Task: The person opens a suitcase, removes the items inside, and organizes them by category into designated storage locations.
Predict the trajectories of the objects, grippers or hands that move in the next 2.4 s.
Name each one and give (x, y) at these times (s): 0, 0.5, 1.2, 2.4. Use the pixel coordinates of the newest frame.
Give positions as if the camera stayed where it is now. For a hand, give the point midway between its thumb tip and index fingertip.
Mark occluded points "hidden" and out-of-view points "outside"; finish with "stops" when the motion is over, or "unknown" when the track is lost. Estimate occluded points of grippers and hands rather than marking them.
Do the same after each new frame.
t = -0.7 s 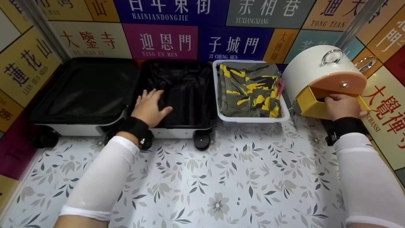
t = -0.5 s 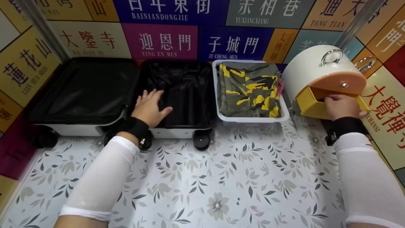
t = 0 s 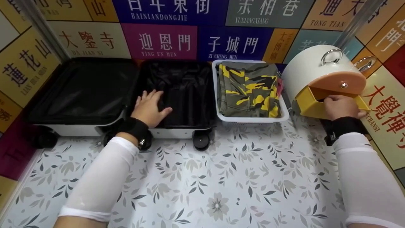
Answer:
yellow organizer drawer: (328, 106) (328, 106) (330, 104) (324, 99)
right hand: (327, 99) (340, 94) (335, 107) (326, 99)

